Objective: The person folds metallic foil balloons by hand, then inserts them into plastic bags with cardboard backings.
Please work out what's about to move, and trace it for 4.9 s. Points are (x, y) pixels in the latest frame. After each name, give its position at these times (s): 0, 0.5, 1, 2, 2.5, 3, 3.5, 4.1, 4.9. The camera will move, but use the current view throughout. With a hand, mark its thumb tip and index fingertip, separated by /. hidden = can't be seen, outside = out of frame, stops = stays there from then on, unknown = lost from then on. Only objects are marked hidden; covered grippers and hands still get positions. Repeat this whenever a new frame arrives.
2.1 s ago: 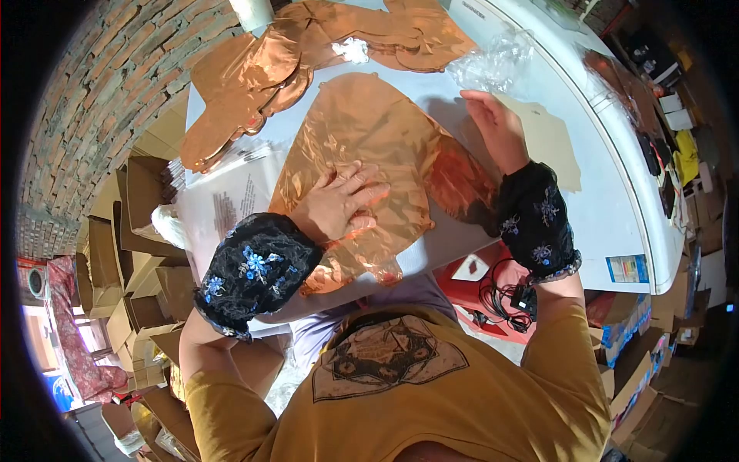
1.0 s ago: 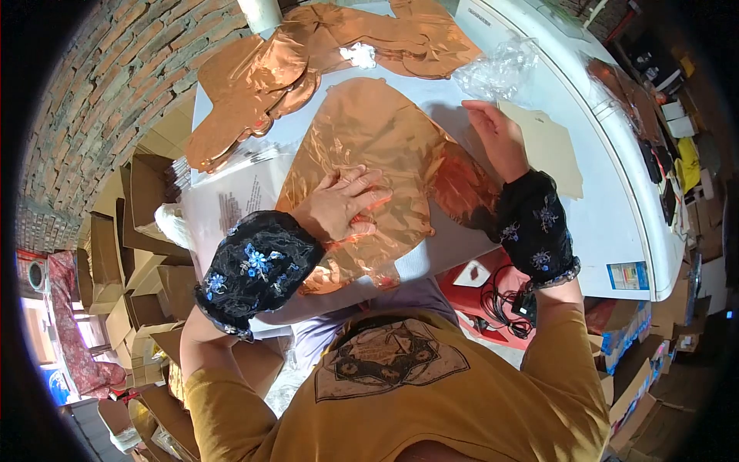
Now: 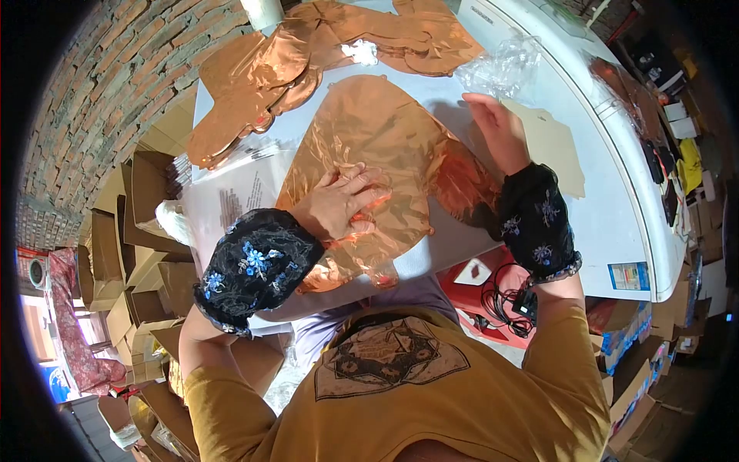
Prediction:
copper foil balloon: (356, 27) (356, 27) (357, 23) (357, 15) (426, 30) (468, 23) outside (138, 23) (336, 52)
left hand: (370, 229)/(384, 193) (369, 223)/(381, 183) (336, 208)/(338, 173) (342, 139)/(349, 132) (460, 9)/(468, 16) outside outside unknown
right hand: (473, 106)/(467, 98) (437, 52)/(443, 43) (436, 61)/(447, 58) outside (481, 39)/(478, 31) (510, 14)/(515, 17) outside outside (400, 32)/(365, 69)

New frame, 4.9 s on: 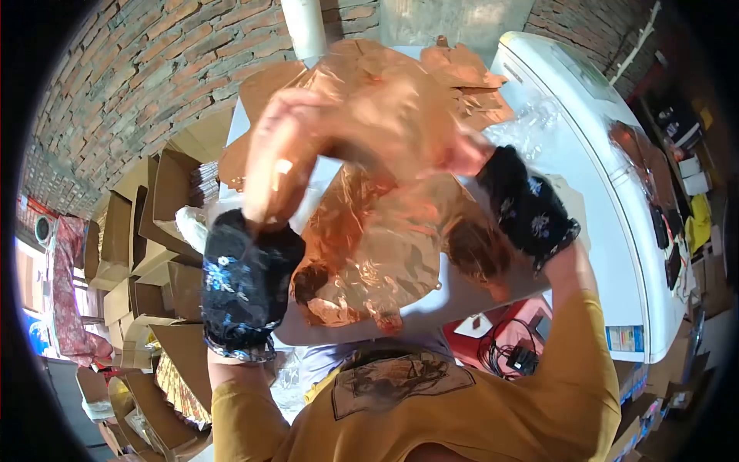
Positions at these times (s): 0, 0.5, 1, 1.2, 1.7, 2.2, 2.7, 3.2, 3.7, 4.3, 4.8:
copper foil balloon: (375, 110) (378, 215) (375, 220) (375, 220) (373, 218) (374, 212) (377, 215) stops
left hand: (314, 125)/(322, 108) (379, 263)/(389, 255) (374, 281)/(383, 268) (372, 285)/(383, 272) (370, 276)/(384, 265) (374, 266)/(386, 257) (373, 267)/(383, 260) (362, 265)/(374, 256) (354, 263)/(368, 254) (346, 267)/(357, 257) (346, 264)/(356, 253)
right hand: (436, 95)/(399, 125) (426, 176)/(417, 177) (420, 177)/(424, 186) (418, 175)/(423, 185) (414, 166)/(421, 175) (421, 174)/(429, 185) (424, 180)/(433, 192) (416, 181)/(423, 175) (413, 182)/(419, 178) (414, 185)/(418, 183) (418, 184)/(425, 182)

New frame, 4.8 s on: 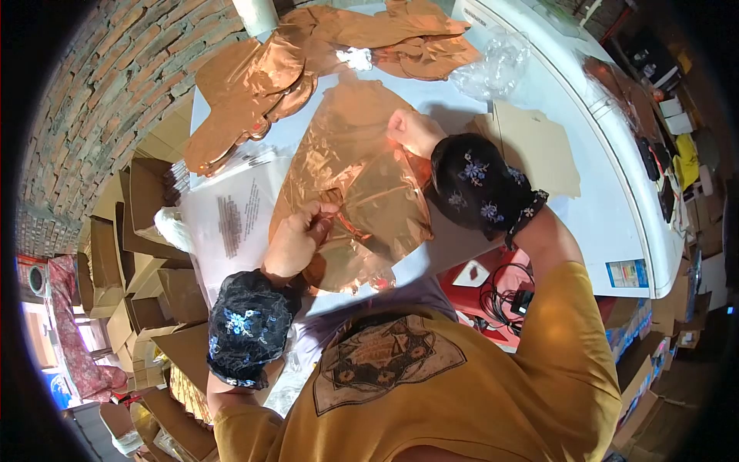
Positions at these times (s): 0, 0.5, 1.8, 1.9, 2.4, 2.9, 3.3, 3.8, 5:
copper foil balloon: (353, 171) (355, 170) (369, 174) (370, 174) (385, 188) (389, 177) (386, 171) (357, 185) (364, 170)
left hand: (325, 226)/(334, 213) (326, 223)/(333, 211) (319, 228)/(323, 210) (336, 237)/(338, 212) (372, 246)/(377, 202) (382, 274)/(399, 237) (374, 190)/(383, 161) (299, 140)/(317, 116) (365, 196)/(355, 155)
right hand: (389, 133)/(397, 131) (391, 133)/(397, 130) (420, 128)/(424, 131) (439, 143)/(442, 146) (495, 207)/(491, 206) (493, 206)/(490, 202) (508, 205)/(510, 203) (484, 221)/(483, 214) (407, 158)/(399, 140)

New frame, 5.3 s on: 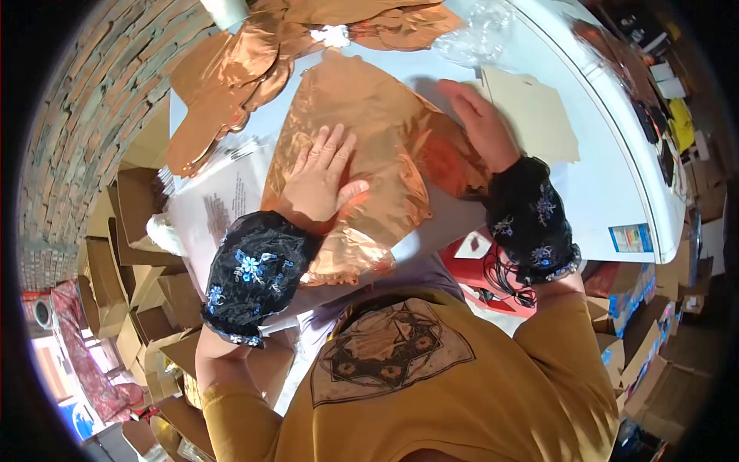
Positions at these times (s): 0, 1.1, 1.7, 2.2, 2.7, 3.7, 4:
right hand: (453, 98)/(442, 87) (433, 179)/(424, 174) (429, 175)/(422, 174) (428, 172)/(423, 172) (418, 156)/(414, 154) (411, 139)/(405, 150) (407, 139)/(418, 152)

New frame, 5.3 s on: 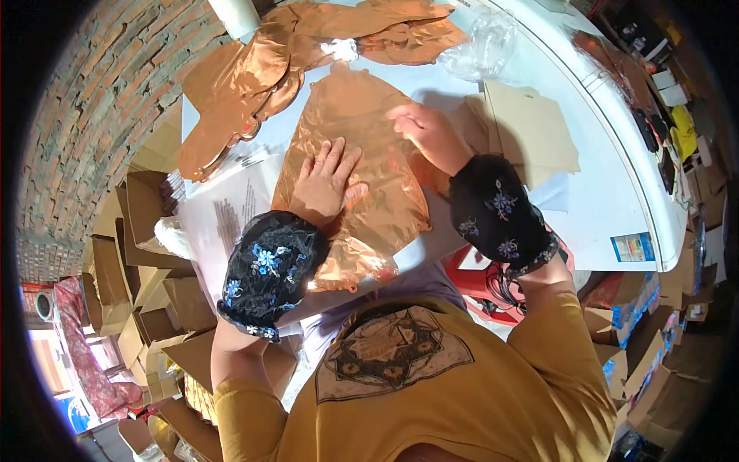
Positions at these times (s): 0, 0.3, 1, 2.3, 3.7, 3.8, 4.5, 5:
copper foil balloon: (364, 156) (362, 158) (357, 158) (338, 183) (341, 165) (343, 164) stops
left hand: (365, 188)/(354, 151) (366, 188)/(354, 151) (366, 188)/(348, 153) (292, 271)/(294, 272) (387, 263)/(359, 217) (385, 265)/(355, 216) (375, 244)/(337, 199) (365, 258)/(351, 245)
right hand: (399, 120)/(391, 120) (371, 142)/(368, 138) (365, 162)/(357, 145) (366, 161)/(345, 144) (359, 170)/(348, 144) (360, 171)/(351, 143) (362, 169)/(353, 144) (365, 159)/(355, 142)

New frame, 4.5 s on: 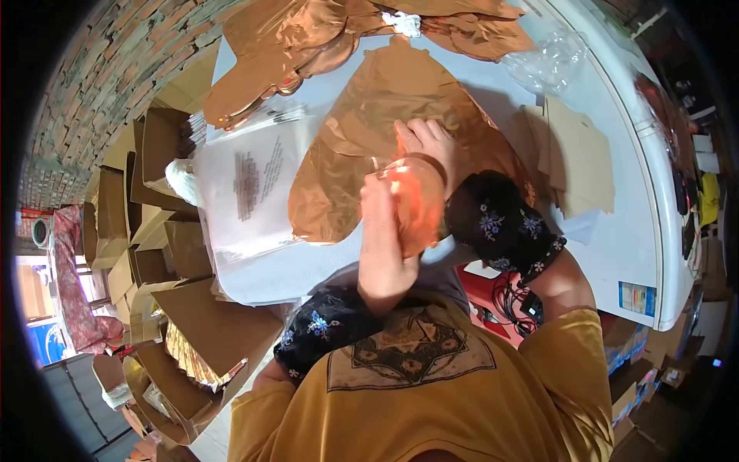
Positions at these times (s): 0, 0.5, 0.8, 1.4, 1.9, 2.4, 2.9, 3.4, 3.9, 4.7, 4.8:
left hand: (404, 236)/(378, 182) (391, 250)/(377, 231) (393, 248)/(386, 245) (402, 242)/(385, 221) (417, 251)/(432, 212) (419, 261)/(440, 232) (410, 224)/(424, 203) (409, 225)/(430, 195) (409, 227)/(429, 197) (370, 213)/(366, 205) (314, 208)/(299, 185)
right hand: (405, 153)/(402, 125) (411, 144)/(404, 123) (411, 145)/(404, 126) (413, 148)/(403, 125) (409, 151)/(401, 124) (410, 149)/(403, 124) (409, 149)/(403, 126) (410, 151)/(401, 127) (402, 132)/(394, 120) (395, 137)/(395, 131) (397, 143)/(394, 129)

